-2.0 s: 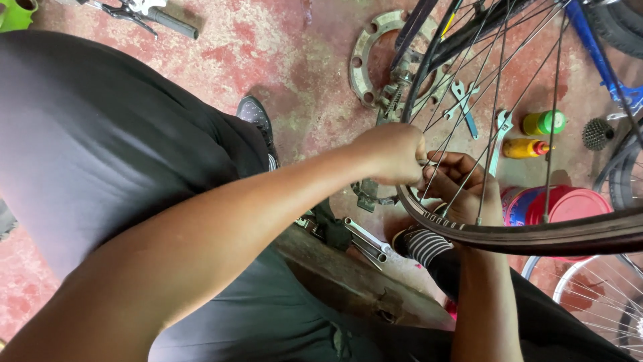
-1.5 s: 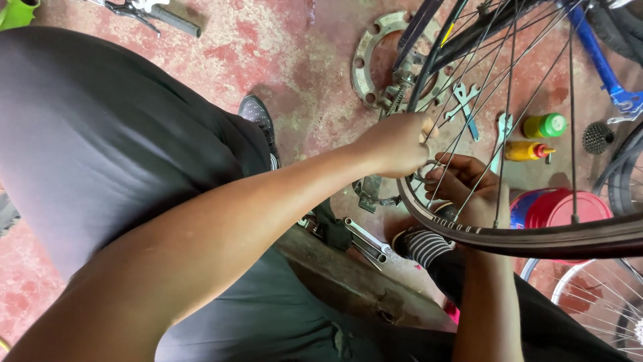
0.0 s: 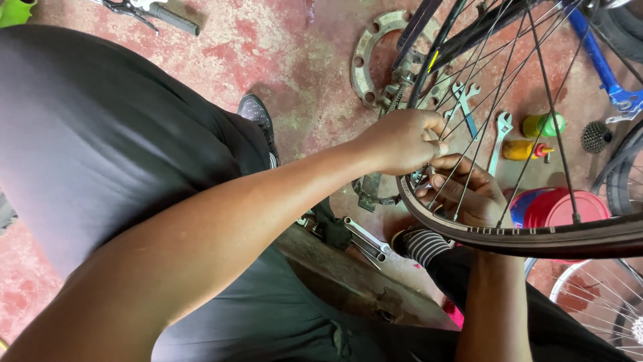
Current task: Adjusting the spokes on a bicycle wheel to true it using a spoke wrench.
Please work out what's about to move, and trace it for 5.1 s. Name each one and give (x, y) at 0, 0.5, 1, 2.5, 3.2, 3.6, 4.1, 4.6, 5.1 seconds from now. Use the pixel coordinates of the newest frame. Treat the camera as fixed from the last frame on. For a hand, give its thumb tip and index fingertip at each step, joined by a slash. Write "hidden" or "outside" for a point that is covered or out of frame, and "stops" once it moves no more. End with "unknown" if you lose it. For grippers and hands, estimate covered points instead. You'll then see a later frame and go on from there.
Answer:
small round silver spoke wrench: (422, 178) (420, 177) (418, 181) (437, 181) (426, 178) (422, 179) stops
left hand: (440, 146)/(444, 137) (439, 145)/(447, 138) (443, 148)/(447, 139) (445, 146)/(439, 148) (460, 146)/(449, 140) stops
right hand: (435, 182)/(432, 169) (430, 177)/(435, 169) (417, 175)/(427, 174) (429, 171)/(443, 162) (424, 173)/(439, 162) (428, 173)/(434, 166) (426, 172)/(432, 166) (412, 177)/(426, 167) (420, 182)/(424, 169)

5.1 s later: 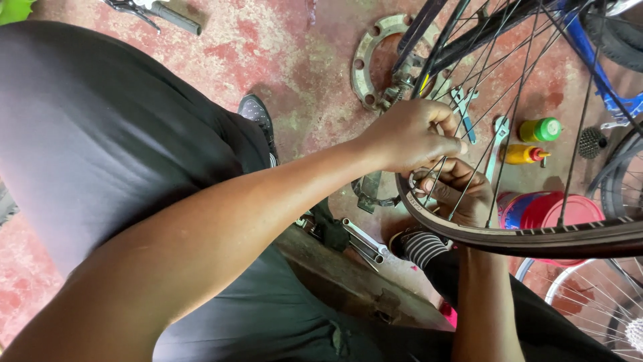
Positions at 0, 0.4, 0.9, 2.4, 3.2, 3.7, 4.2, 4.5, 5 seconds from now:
small round silver spoke wrench: (420, 182) (445, 169) (439, 168) (426, 187) (424, 188) (424, 189) (430, 181) (422, 183) (420, 184)
left hand: (462, 149)/(454, 143) (447, 131)/(439, 126) (461, 143)/(456, 143) (465, 143)/(458, 135) (463, 152)/(453, 134) (463, 152)/(452, 134) (468, 152)/(455, 135) (469, 154)/(453, 135) (470, 158)/(457, 135)
right hand: (422, 183)/(426, 171) (446, 170)/(445, 152) (446, 173)/(446, 157) (438, 182)/(433, 173) (424, 183)/(430, 178) (430, 183)/(436, 176) (432, 184)/(441, 171) (422, 183)/(428, 168) (418, 172)/(429, 173)

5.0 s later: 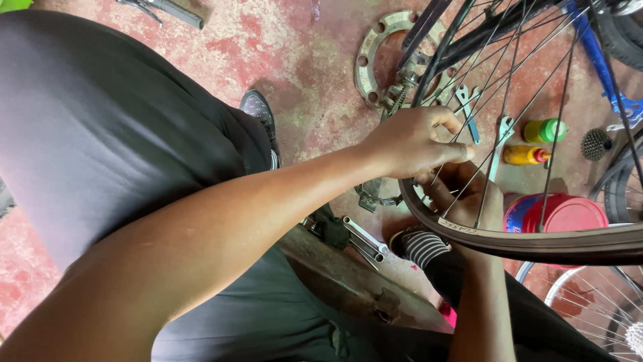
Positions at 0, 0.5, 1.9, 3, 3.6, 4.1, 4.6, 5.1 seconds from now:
small round silver spoke wrench: (422, 183) (419, 185) (424, 184) (425, 186) (458, 175) (453, 174) (449, 174) (445, 175)
left hand: (475, 158)/(462, 134) (471, 154)/(459, 137) (451, 143)/(453, 141) (458, 147)/(455, 139) (476, 123)/(437, 152) (476, 121)/(454, 132) (444, 129)/(445, 119) (456, 137)/(446, 141)
right hand: (421, 171)/(431, 172) (409, 175)/(428, 167) (434, 184)/(433, 176) (420, 185)/(436, 180) (459, 179)/(467, 163) (450, 176)/(458, 164) (450, 175)/(455, 163) (447, 178)/(448, 166)

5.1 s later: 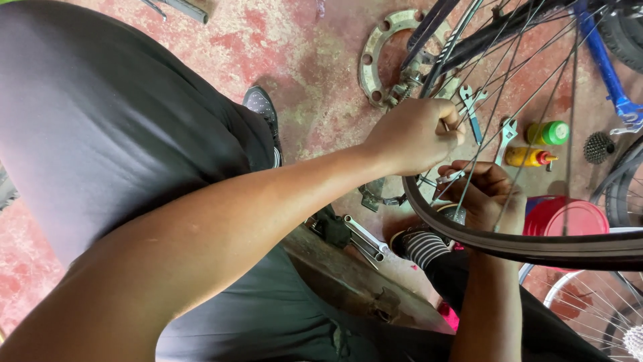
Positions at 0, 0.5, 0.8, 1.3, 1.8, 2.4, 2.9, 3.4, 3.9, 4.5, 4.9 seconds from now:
small round silver spoke wrench: (451, 176) (448, 176) (449, 177) (448, 176) (448, 178) (435, 181) (433, 185) (433, 184) (452, 171) (426, 183) (425, 185)
left hand: (464, 138)/(454, 141) (434, 142)/(442, 137) (443, 136)/(451, 121) (448, 123)/(455, 126) (455, 139)/(448, 125) (468, 149)/(456, 135) (468, 153)/(457, 138) (464, 148)/(455, 136) (468, 151)/(456, 137) stops
right hand: (453, 179)/(454, 167) (448, 176)/(457, 166) (447, 177)/(457, 165) (445, 174)/(456, 166) (439, 174)/(451, 167) (428, 180)/(439, 169) (434, 187)/(437, 175) (433, 187)/(437, 171) (447, 176)/(455, 164) (419, 177)/(436, 172) (421, 174)/(431, 178)

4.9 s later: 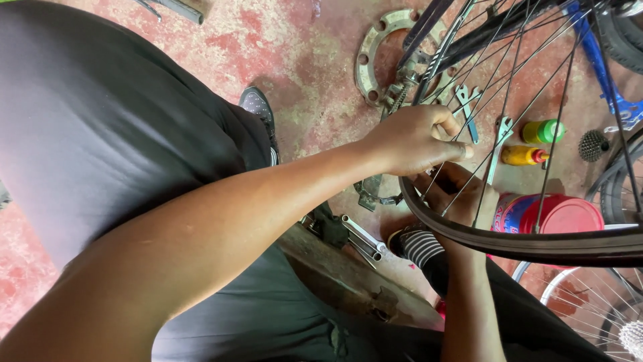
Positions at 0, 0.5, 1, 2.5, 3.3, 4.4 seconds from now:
small round silver spoke wrench: (420, 185) (423, 183) (443, 171) (426, 186) (425, 182) (420, 186)
left hand: (461, 153)/(454, 137) (482, 131)/(460, 143) (458, 132)/(449, 128) (458, 142)/(453, 142) (459, 150)/(450, 158) (464, 150)/(461, 149)
right hand: (416, 174)/(426, 178) (417, 180)/(427, 171) (445, 169)/(452, 160) (434, 193)/(430, 181) (426, 178)/(437, 166) (408, 175)/(422, 175)

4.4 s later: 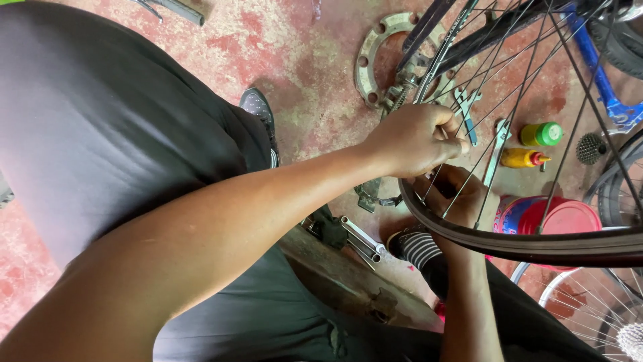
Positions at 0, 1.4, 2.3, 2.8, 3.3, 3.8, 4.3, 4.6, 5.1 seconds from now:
small round silver spoke wrench: (419, 186) (437, 176) (429, 179) (420, 182) (421, 184) (424, 185) (449, 169) (443, 172) (423, 188)
left hand: (463, 151)/(459, 150) (461, 140)/(455, 151) (468, 146)/(455, 134) (474, 149)/(458, 138) (477, 148)/(461, 134) (480, 152)/(462, 134) (478, 119)/(453, 116) (463, 143)/(458, 122) (468, 149)/(462, 147)
right hand: (407, 175)/(421, 176) (441, 173)/(445, 165) (426, 176)/(436, 164) (420, 177)/(429, 166) (415, 181)/(421, 167) (426, 186)/(427, 169) (460, 168)/(456, 150) (450, 171)/(453, 159) (421, 185)/(436, 170)

